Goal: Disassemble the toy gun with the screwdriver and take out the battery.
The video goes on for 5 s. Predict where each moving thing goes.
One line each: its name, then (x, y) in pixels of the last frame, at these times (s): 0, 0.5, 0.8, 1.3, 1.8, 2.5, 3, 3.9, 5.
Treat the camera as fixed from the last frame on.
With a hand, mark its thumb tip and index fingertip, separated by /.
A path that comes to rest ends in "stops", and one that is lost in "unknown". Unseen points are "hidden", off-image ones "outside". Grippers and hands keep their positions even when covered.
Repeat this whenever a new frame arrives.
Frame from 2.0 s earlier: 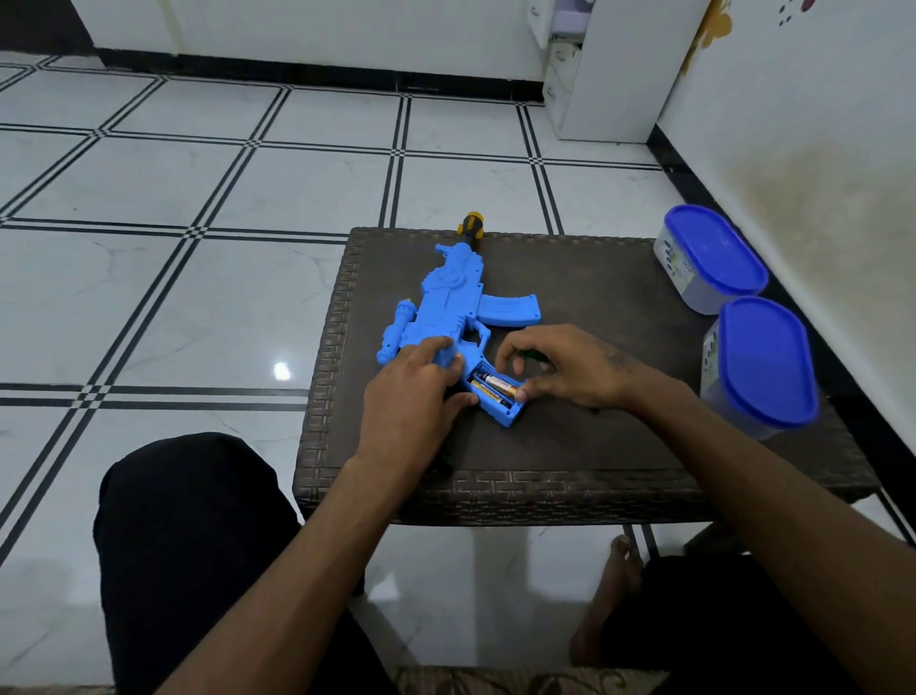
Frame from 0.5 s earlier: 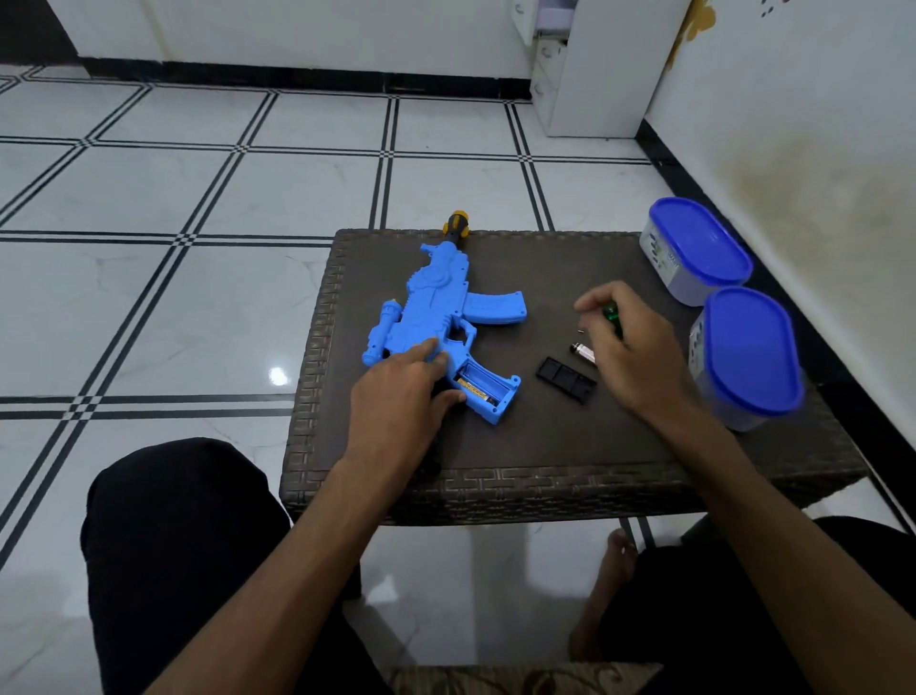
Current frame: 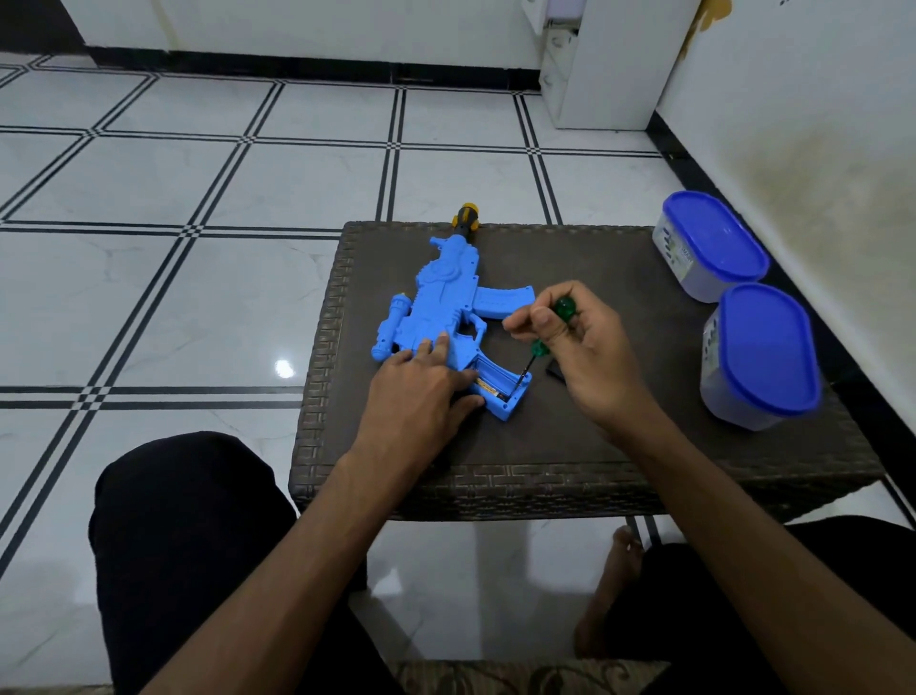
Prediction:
blue toy gun: (442, 310) (442, 310) (442, 310) (442, 310) (442, 310) (442, 310) (442, 310) (455, 291) (445, 317)
green-handled screwdriver: (540, 347) (541, 360) (552, 366) (572, 302) (526, 375) (529, 371) (638, 312) (584, 343) (516, 405)
orange and black AA battery: (488, 388) (488, 388) (488, 388) (488, 388) (485, 385) (491, 385) (587, 310) hidden (631, 333)
left hand: (483, 387)/(481, 358) (484, 383)/(480, 361) (483, 385)/(479, 364) (481, 385)/(480, 352) (457, 381)/(463, 341) (461, 381)/(460, 355) (462, 389)/(423, 307) (449, 368)/(434, 297) (435, 387)/(417, 324)
right hand: (532, 308)/(528, 316) (535, 331)/(534, 339) (556, 333)/(556, 343) (535, 300)/(531, 305) (494, 395)/(487, 384) (499, 376)/(481, 379) (594, 308)/(606, 309) (556, 337)/(553, 343) (504, 411)/(468, 374)

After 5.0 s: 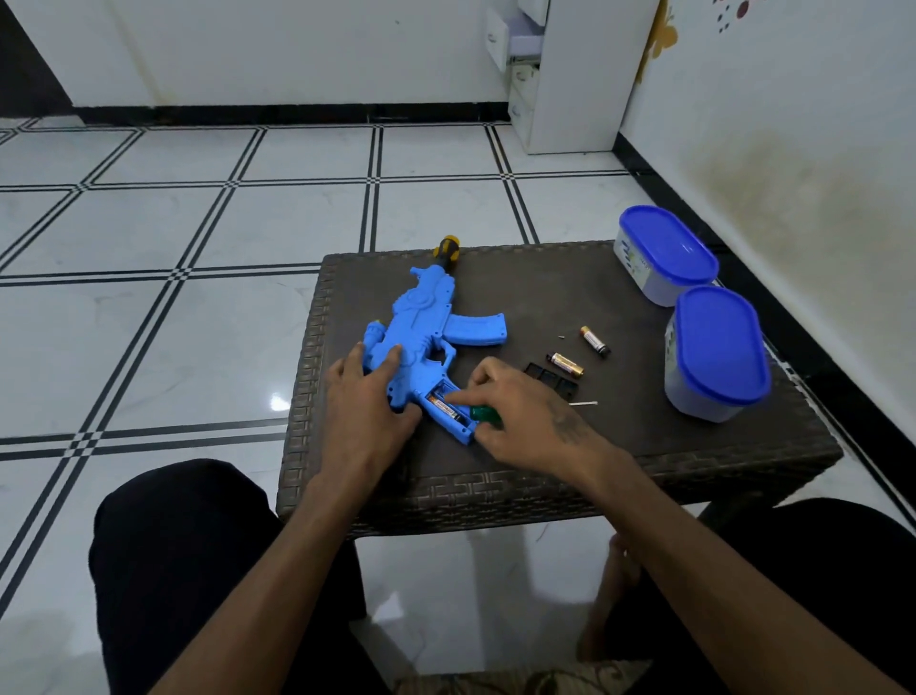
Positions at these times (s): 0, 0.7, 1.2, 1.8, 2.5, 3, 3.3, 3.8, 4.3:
green-handled screwdriver: (490, 414) (495, 322) (471, 352) (449, 346) (481, 322) (468, 372) (472, 372) (603, 340) (598, 338)
orange and black AA battery: (445, 408) (445, 408) (445, 408) (445, 408) (445, 408) (444, 406) (448, 380) (583, 335) (579, 352)
left hand: (413, 403)/(392, 345) (479, 438)/(431, 413) (473, 428)/(434, 416) (473, 430)/(438, 412) (440, 429)/(444, 397) (412, 413)/(382, 325) (427, 409)/(397, 333) (453, 426)/(420, 372) (464, 422)/(425, 376)
right hand: (477, 420)/(442, 388) (485, 297)/(488, 311) (468, 325)/(472, 337) (440, 313)/(447, 335) (483, 283)/(482, 304) (437, 395)/(459, 387) (446, 388)/(469, 394) (587, 351)/(604, 336) (578, 341)/(590, 327)

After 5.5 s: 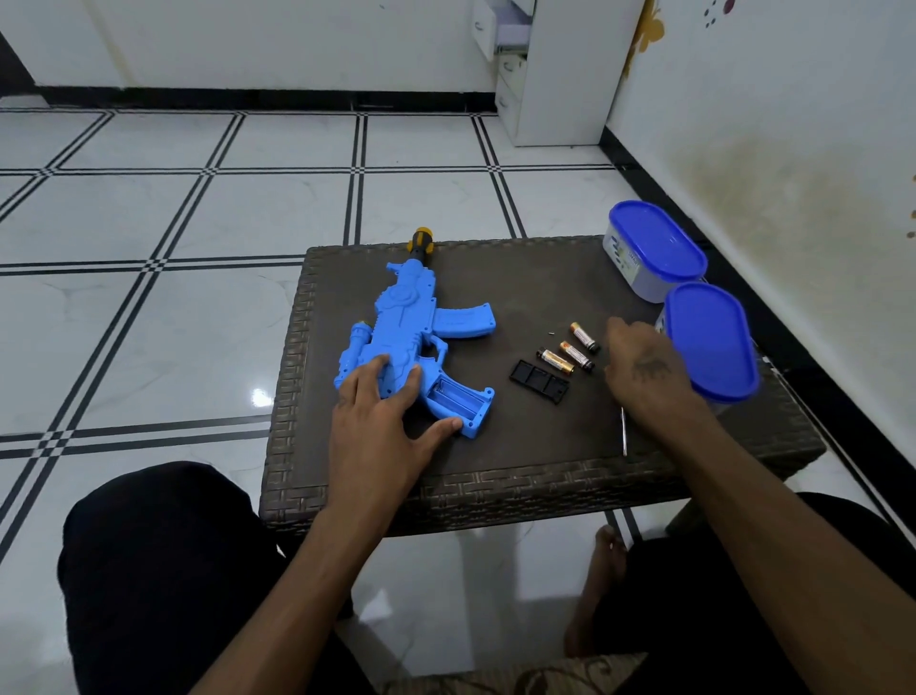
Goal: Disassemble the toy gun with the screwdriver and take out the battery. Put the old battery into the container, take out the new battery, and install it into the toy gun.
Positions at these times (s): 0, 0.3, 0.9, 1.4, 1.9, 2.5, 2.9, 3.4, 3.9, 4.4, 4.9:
clear oval plastic container: (638, 269) (638, 269) (621, 239) (606, 261) (597, 275) (599, 275) (603, 269) (621, 259) (593, 252) stops
blue oval lid: (657, 241) (657, 241) (656, 221) (609, 233) (601, 249) (593, 247) (597, 240) (603, 233) (520, 181) (476, 203) (488, 227)
left hand: (455, 421)/(414, 373) (454, 422)/(414, 374) (470, 376)/(445, 343) (570, 259)/(566, 236) (586, 281)/(566, 224) (591, 287)/(541, 254) (592, 286)/(539, 258) (598, 266)/(552, 242) (518, 216)/(485, 257) (482, 233)/(455, 277) (491, 260)/(448, 278)
right hand: (614, 370)/(614, 341) (602, 371)/(608, 342) (608, 263)/(622, 254) (621, 278)/(632, 227) (639, 258)/(614, 221) (609, 245)/(648, 247) (616, 239)/(634, 243) (656, 189)/(634, 236) (583, 287)/(582, 291) (579, 352)/(573, 337) (575, 341)/(573, 327)

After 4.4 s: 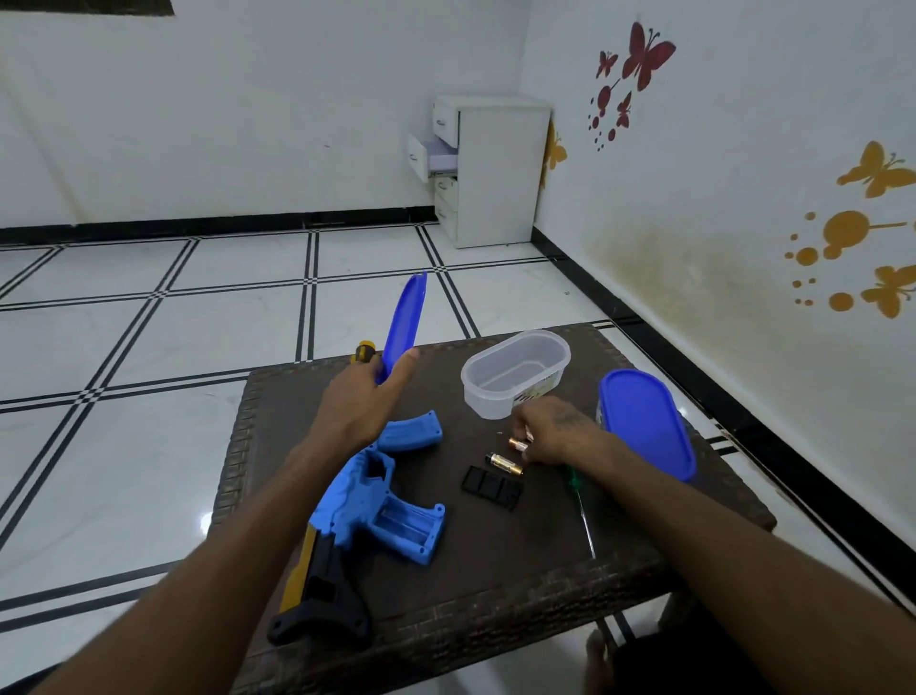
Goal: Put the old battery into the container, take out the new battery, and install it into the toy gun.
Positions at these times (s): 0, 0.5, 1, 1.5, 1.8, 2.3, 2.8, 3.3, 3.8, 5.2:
orange and black AA battery: (505, 464) (505, 464) (505, 464) (505, 464) (505, 464) (505, 464) (505, 453) (511, 368) hidden hidden
orange and black AA battery: (525, 432) (520, 429) (505, 406) (487, 379) (487, 379) (487, 379) (487, 379) (487, 379) hidden hidden
orange and black AA battery: (518, 444) (512, 437) (507, 430) (506, 429) (506, 429) (517, 419) (509, 403) (502, 388) hidden hidden
clear oval plastic container: (515, 374) (515, 374) (515, 374) (515, 374) (515, 374) (515, 374) (515, 374) (515, 374) (515, 374) (540, 371)
blue oval lid: (404, 325) (419, 343) (427, 342) (427, 348) (419, 349) (422, 352) (425, 348) (435, 344) (499, 345) (533, 350)
left hand: (414, 350)/(395, 390) (427, 372)/(389, 391) (434, 372)/(398, 387) (434, 377)/(392, 384) (426, 377)/(385, 389) (430, 382)/(390, 394) (434, 378)/(392, 395) (441, 373)/(400, 381) (501, 378)/(455, 347) (533, 385)/(491, 344)
right hand: (526, 450)/(520, 434) (521, 439)/(517, 425) (516, 424)/(519, 414) (516, 369)/(505, 358) (510, 412)/(486, 406) (521, 423)/(517, 414) (506, 454)/(501, 446) (509, 377)/(513, 363) (546, 306)/(545, 318) (549, 370)/(531, 329)

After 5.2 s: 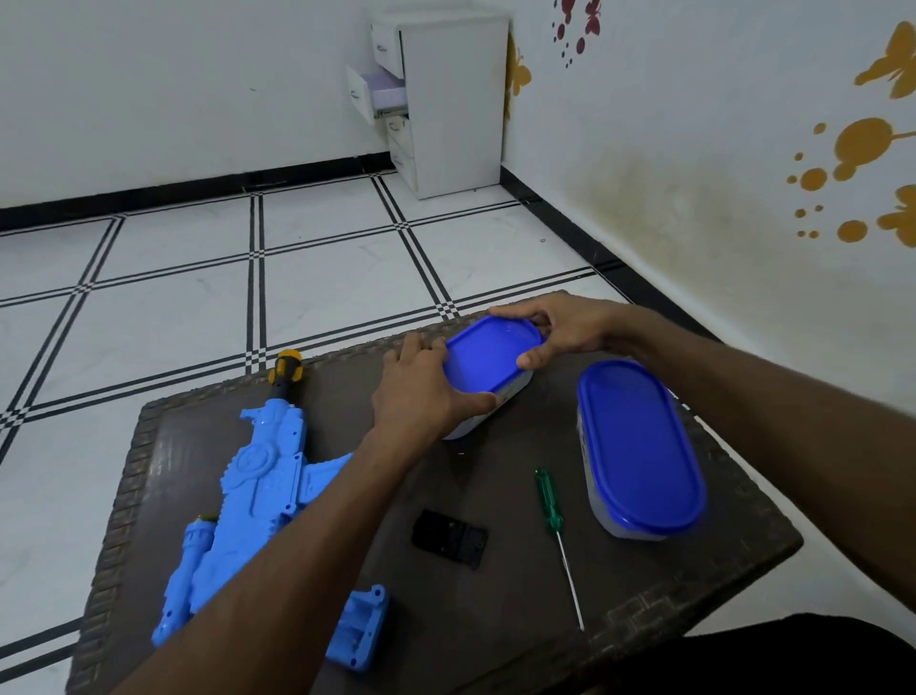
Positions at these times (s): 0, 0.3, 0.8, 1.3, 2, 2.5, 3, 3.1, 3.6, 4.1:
clear oval plastic container: (494, 400) (481, 413) (475, 421) (478, 420) (539, 369) (532, 376) (530, 386) (532, 389) (528, 396) (528, 396)
blue oval lid: (490, 354) (482, 359) (474, 369) (475, 369) (542, 330) (522, 334) stops
clear oval plastic container: (607, 504) (607, 504) (607, 504) (607, 504) (607, 504) (607, 504) (607, 504) (607, 504) (616, 542) (621, 547)
blue oval lid: (640, 446) (640, 446) (640, 446) (640, 446) (640, 446) (640, 446) (640, 446) (640, 446) (639, 480) (641, 495)
left hand: (496, 393)/(442, 340) (494, 372)/(445, 356) (407, 398)/(406, 398) (413, 386)/(415, 397) (502, 392)/(505, 381) (516, 368)/(522, 366) (511, 364)/(491, 326) (506, 360)/(504, 342) (568, 456)/(569, 445) (559, 532)/(559, 504)
right hand: (516, 368)/(493, 312) (508, 354)/(493, 309) (532, 337)/(530, 342) (538, 338)/(540, 343) (616, 339)/(608, 341) (577, 326)/(590, 337) (555, 346)/(588, 363) (559, 339)/(599, 363) (626, 409)/(594, 372) (612, 455)/(633, 396)

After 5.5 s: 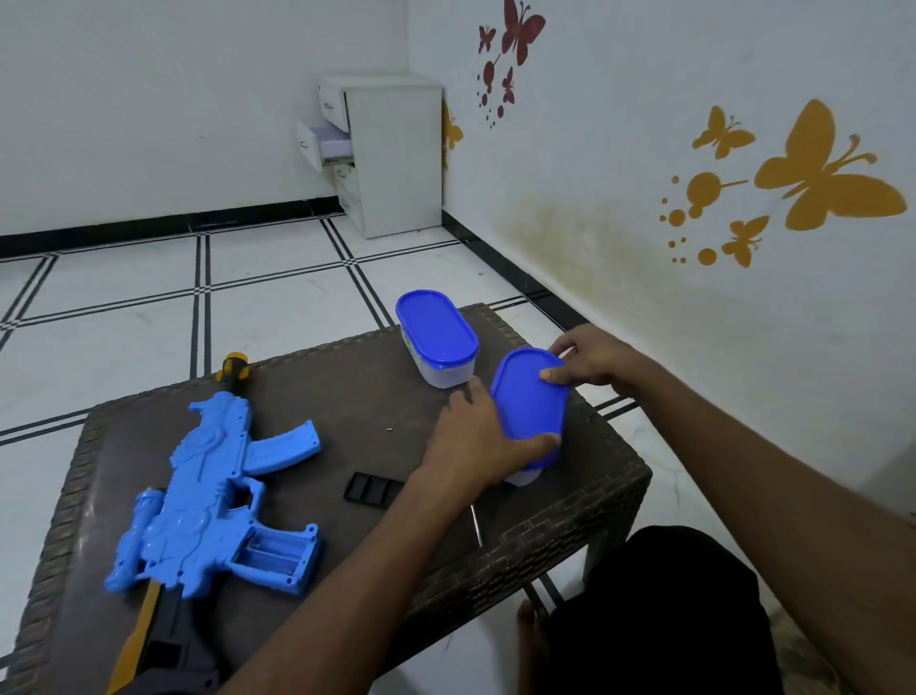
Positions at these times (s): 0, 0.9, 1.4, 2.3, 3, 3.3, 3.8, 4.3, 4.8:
blue toy gun: (197, 504) (197, 504) (197, 504) (197, 504) (197, 504) (208, 479) stops
clear oval plastic container: (525, 470) (537, 478) (517, 427) stops
blue oval lid: (528, 404) (523, 394) (468, 396) (422, 449) (427, 458) stops
white AA battery: hidden hidden (507, 420) (501, 409) (366, 421) (249, 530) (265, 577) (223, 572) (230, 578)
left hand: (555, 436)/(482, 387) (578, 429)/(482, 390) (461, 366)/(465, 408) (374, 453)/(393, 437) (284, 457)/(302, 426) (211, 549)/(194, 499) (231, 560)/(195, 500) stops
right hand: (539, 378)/(550, 363) (519, 349)/(548, 350) (528, 356)/(525, 372) (513, 421)/(505, 395) (391, 428)/(373, 398) (294, 523)/(262, 506) (291, 566)/(251, 559) (256, 562)/(265, 538) (277, 560)/(258, 539)

